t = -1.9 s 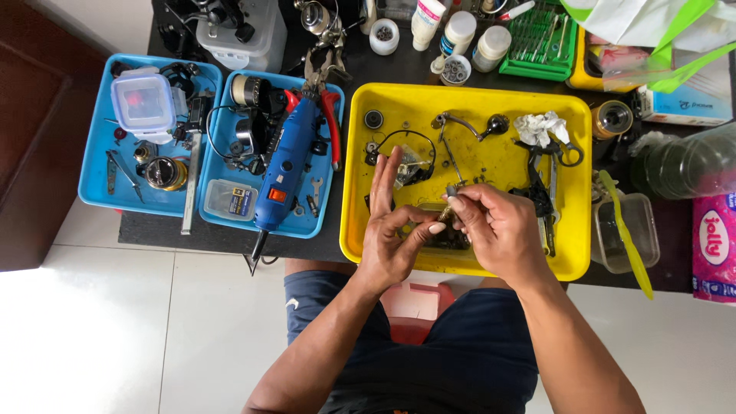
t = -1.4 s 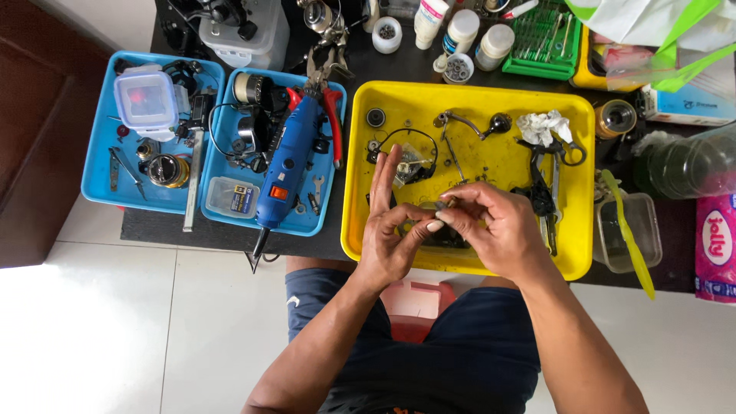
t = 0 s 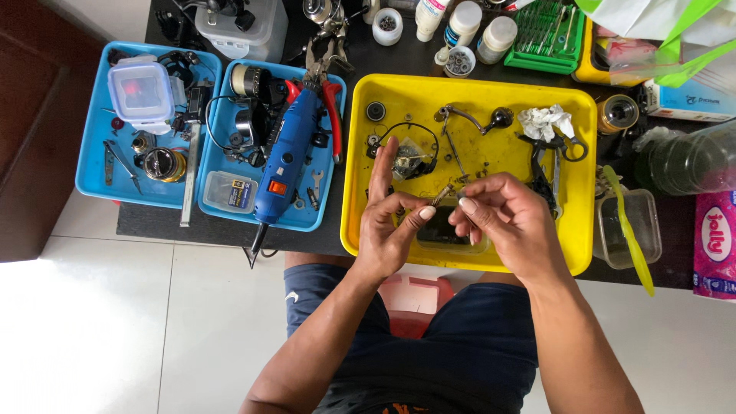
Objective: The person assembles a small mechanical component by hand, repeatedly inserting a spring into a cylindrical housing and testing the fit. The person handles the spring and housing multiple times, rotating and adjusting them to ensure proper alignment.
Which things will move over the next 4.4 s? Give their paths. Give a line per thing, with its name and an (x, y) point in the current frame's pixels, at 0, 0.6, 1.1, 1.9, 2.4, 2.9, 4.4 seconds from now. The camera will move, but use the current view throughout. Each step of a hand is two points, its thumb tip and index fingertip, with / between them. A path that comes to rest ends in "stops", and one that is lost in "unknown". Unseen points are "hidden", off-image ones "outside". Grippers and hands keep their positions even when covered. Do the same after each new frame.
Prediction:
left hand: (433, 206)/(434, 203) (439, 217)/(438, 210) (438, 217)/(437, 212) (441, 220)/(441, 213) (442, 220)/(442, 214) (442, 220)/(441, 216) (436, 216)/(442, 218)
right hand: (465, 206)/(459, 194) (451, 206)/(447, 199) (444, 213)/(444, 194) (456, 204)/(448, 200) (455, 206)/(447, 202) (450, 216)/(447, 205) (447, 211)/(447, 202)

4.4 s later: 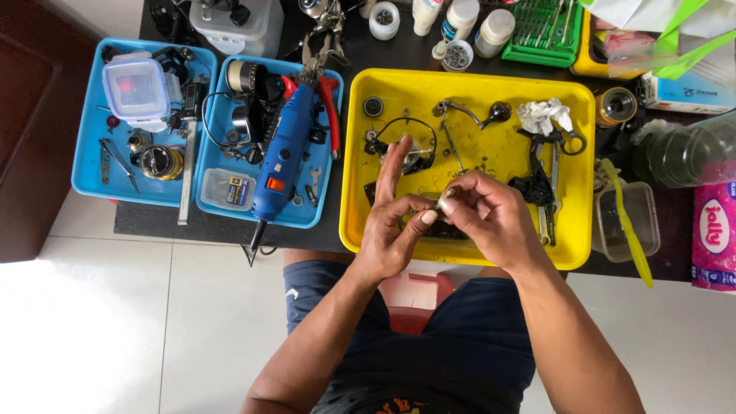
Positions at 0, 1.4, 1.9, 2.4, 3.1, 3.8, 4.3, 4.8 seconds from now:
left hand: (434, 211)/(440, 212) (436, 213)/(444, 216) (434, 212)/(444, 213) (439, 211)/(438, 208) (443, 214)/(440, 209) (447, 217)/(441, 212) (450, 219)/(443, 215) (445, 214)/(441, 211)

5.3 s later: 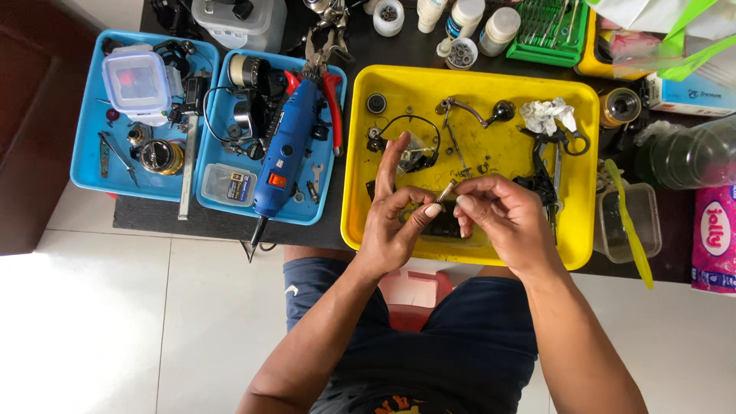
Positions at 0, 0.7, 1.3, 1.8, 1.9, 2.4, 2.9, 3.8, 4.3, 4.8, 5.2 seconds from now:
small brass cylindrical shaft: (446, 193) (452, 201) (453, 202) (454, 202) (456, 203) (454, 210) (458, 208) (454, 205) (458, 208) (461, 203) (456, 209)
left hand: (438, 204)/(439, 203) (446, 216)/(445, 213) (443, 211)/(447, 212) (447, 217)/(444, 214) (451, 222)/(446, 217) stops
right hand: (462, 202)/(455, 192) (445, 206)/(449, 198) (460, 211)/(452, 201) (450, 214)/(463, 179) (453, 210)/(457, 195) (460, 200)/(459, 196) (453, 206)/(455, 199) (457, 201)/(455, 196) (465, 196)/(460, 200) (453, 203)/(456, 196) (462, 201)/(461, 200)

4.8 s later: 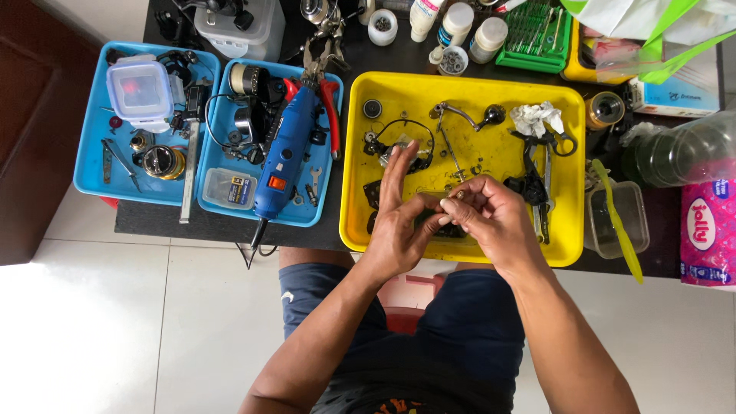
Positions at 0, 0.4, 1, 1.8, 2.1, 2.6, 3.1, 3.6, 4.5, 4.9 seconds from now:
right hand: (447, 202)/(450, 196) (455, 200)/(455, 199) (453, 189)/(452, 193) (485, 194)/(481, 189) (453, 209)/(454, 211) (449, 208)/(449, 196) (457, 193)/(452, 193) (455, 206)/(457, 201) (446, 200)/(444, 191) (446, 200)/(442, 190)

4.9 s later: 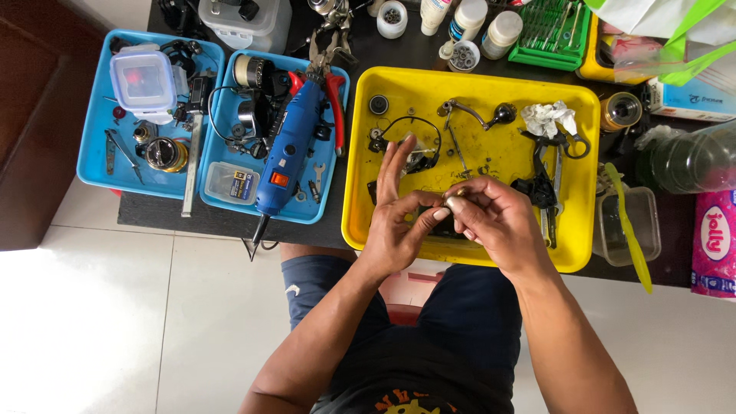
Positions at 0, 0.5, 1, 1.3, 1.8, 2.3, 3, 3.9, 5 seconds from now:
right hand: (452, 201)/(448, 191) (454, 191)/(446, 190) (447, 192)/(440, 187) (446, 189)/(435, 185) (442, 195)/(436, 189) (460, 196)/(460, 190) (455, 203)/(447, 191) (464, 196)/(465, 190) (456, 199)/(453, 198)

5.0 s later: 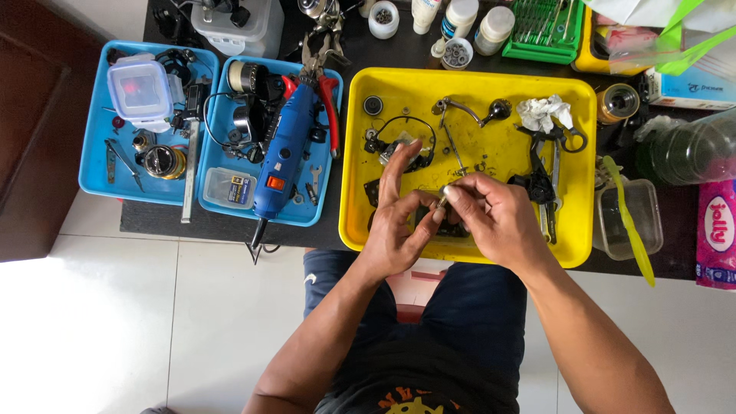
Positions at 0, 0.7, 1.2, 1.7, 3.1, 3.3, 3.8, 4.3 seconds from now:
small brass cylindrical shaft: (443, 201) (448, 208) (448, 216) (446, 215) (442, 208) stops
left hand: (443, 212)/(436, 213) (435, 211)/(438, 218) (438, 214)/(443, 217) (432, 212)/(442, 217) (435, 207)/(443, 210) stops
right hand: (450, 197)/(448, 197) (460, 213)/(456, 220) (460, 221)/(454, 229) (454, 222)/(456, 230) (454, 211)/(453, 221) (458, 213)/(452, 222) (453, 209)/(450, 216) (456, 218)/(449, 216)

